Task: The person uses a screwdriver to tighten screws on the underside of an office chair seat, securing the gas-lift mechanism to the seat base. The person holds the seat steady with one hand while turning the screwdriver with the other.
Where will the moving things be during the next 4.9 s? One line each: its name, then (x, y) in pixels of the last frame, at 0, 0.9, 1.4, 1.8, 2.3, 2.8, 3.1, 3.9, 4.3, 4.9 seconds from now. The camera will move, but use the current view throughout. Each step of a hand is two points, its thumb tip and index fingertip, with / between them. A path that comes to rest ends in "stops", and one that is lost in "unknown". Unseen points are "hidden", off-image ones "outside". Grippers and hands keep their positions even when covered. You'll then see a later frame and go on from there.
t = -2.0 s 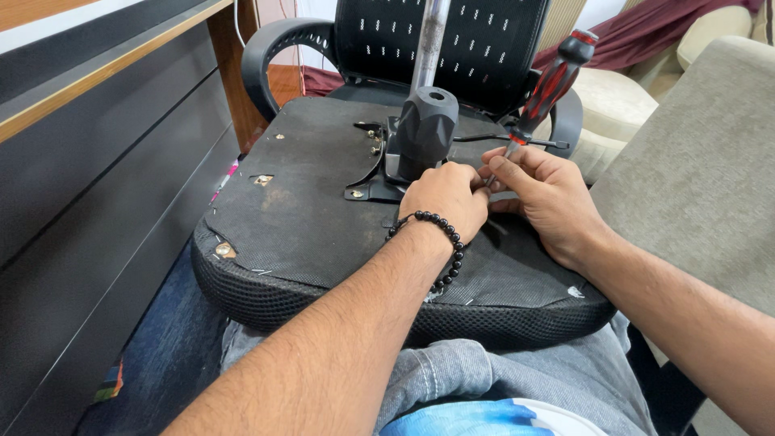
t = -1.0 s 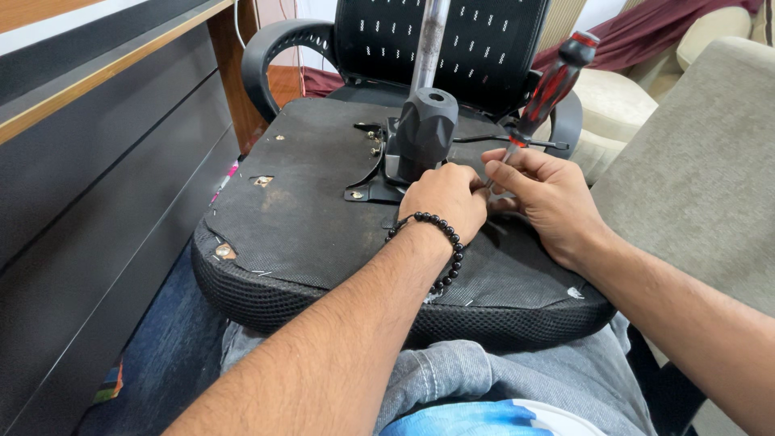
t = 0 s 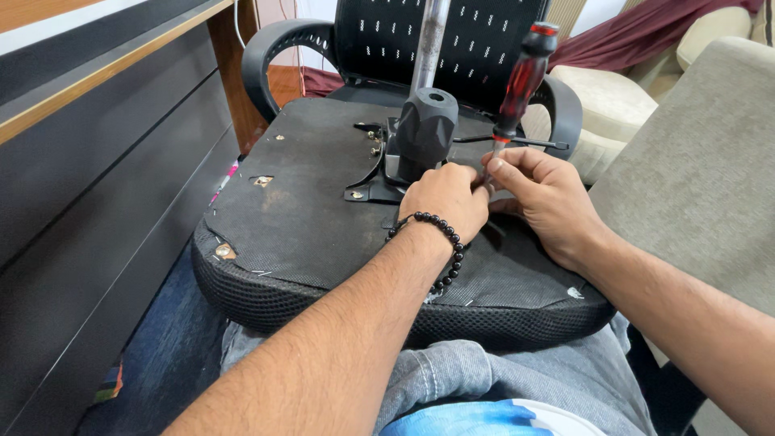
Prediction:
right hand: (497, 162)/(486, 168) (497, 164)/(484, 161) (497, 163)/(485, 168) (497, 164)/(488, 169) (494, 167)/(490, 163) (498, 163)/(482, 168) (499, 159)/(496, 161) (498, 157)/(483, 163) (501, 156)/(500, 160) (502, 157)/(485, 165)

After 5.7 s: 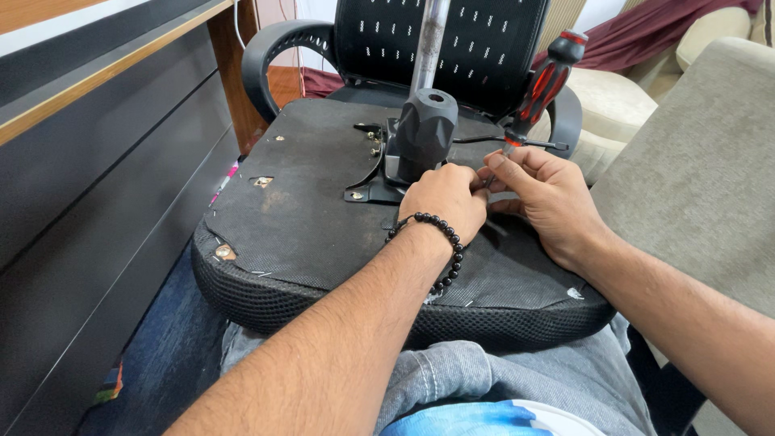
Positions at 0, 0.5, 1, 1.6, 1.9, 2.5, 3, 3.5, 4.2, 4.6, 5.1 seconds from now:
right hand: (496, 159)/(487, 169) (496, 158)/(487, 169) (497, 160)/(488, 169) (495, 159)/(486, 170) (496, 160)/(487, 170) (500, 159)/(488, 170) (500, 160)/(497, 162) (501, 158)/(485, 159) (504, 157)/(490, 157) (501, 160)/(500, 161) (507, 156)/(487, 155)

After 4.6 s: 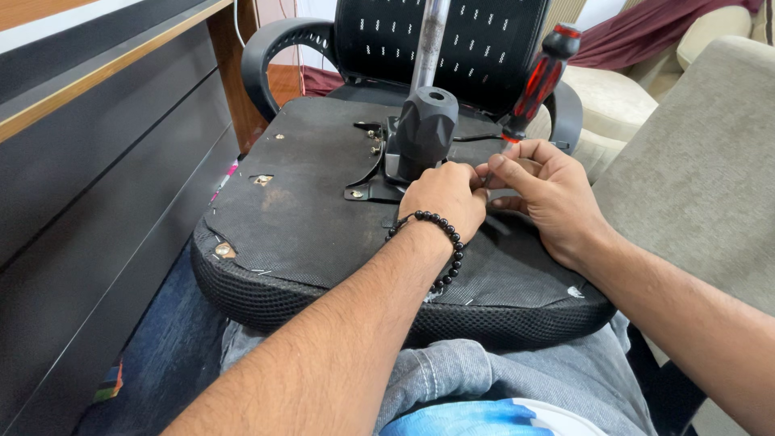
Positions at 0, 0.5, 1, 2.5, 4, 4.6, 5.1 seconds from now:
red and black screwdriver: (528, 103) (525, 101) (522, 101) (540, 110) (539, 106) (542, 112) (532, 104)
right hand: (501, 158)/(500, 159) (507, 154)/(487, 153) (498, 163)/(484, 158) (502, 160)/(487, 157) (502, 157)/(486, 159) stops

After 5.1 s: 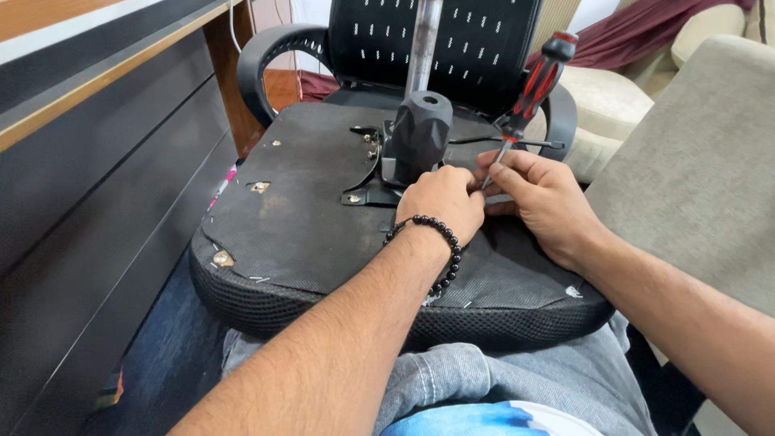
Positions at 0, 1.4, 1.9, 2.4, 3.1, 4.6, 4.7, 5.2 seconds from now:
red and black screwdriver: (526, 108) (491, 111) (515, 115) (514, 113) (556, 153) (519, 120) (515, 119) (526, 122)
left hand: (479, 194)/(477, 191) (481, 196)/(474, 189) (484, 197)/(475, 192) (484, 195)/(476, 186) (498, 199)/(481, 201) (494, 167)/(486, 170) (494, 167)/(487, 172) (514, 178)/(488, 183)
right hand: (495, 167)/(476, 164) (483, 172)/(467, 168) (489, 173)/(479, 171) (503, 157)/(493, 155) (550, 125)/(570, 98) (517, 4)/(540, 51) (526, 16)/(520, 41) (593, 5)/(556, 45)

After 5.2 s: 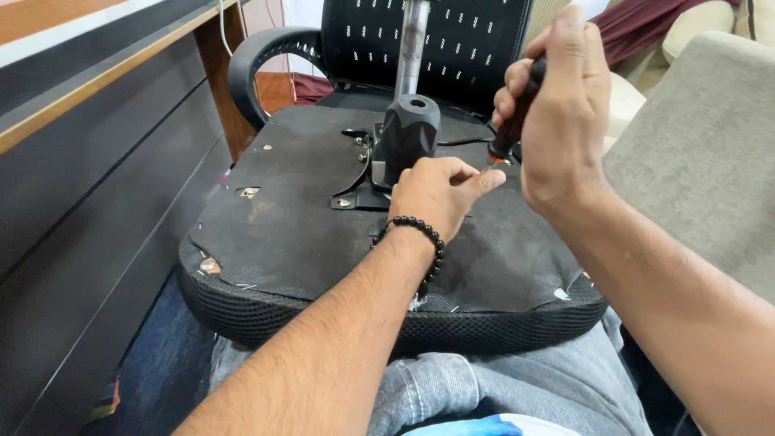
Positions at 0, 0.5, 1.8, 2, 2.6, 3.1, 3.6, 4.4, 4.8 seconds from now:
red and black screwdriver: (512, 124) (517, 126) (472, 113) (486, 112) (483, 118) (495, 130) (473, 131) (484, 123) (475, 128)
left hand: (502, 180)/(477, 185) (492, 184)/(476, 185) (474, 169)/(467, 187) (477, 174)/(466, 189) (481, 164)/(469, 185) (487, 168)/(469, 196) (481, 172)/(469, 189) (478, 181)/(468, 189) (476, 179)/(465, 195)
right hand: (573, 5)/(538, 46) outside/(551, 89) (470, 24)/(453, 11) outside/(485, 38) (468, 68)/(503, 41) (485, 39)/(495, 90) (461, 66)/(494, 66) (448, 62)/(470, 65) (494, 36)/(451, 105)

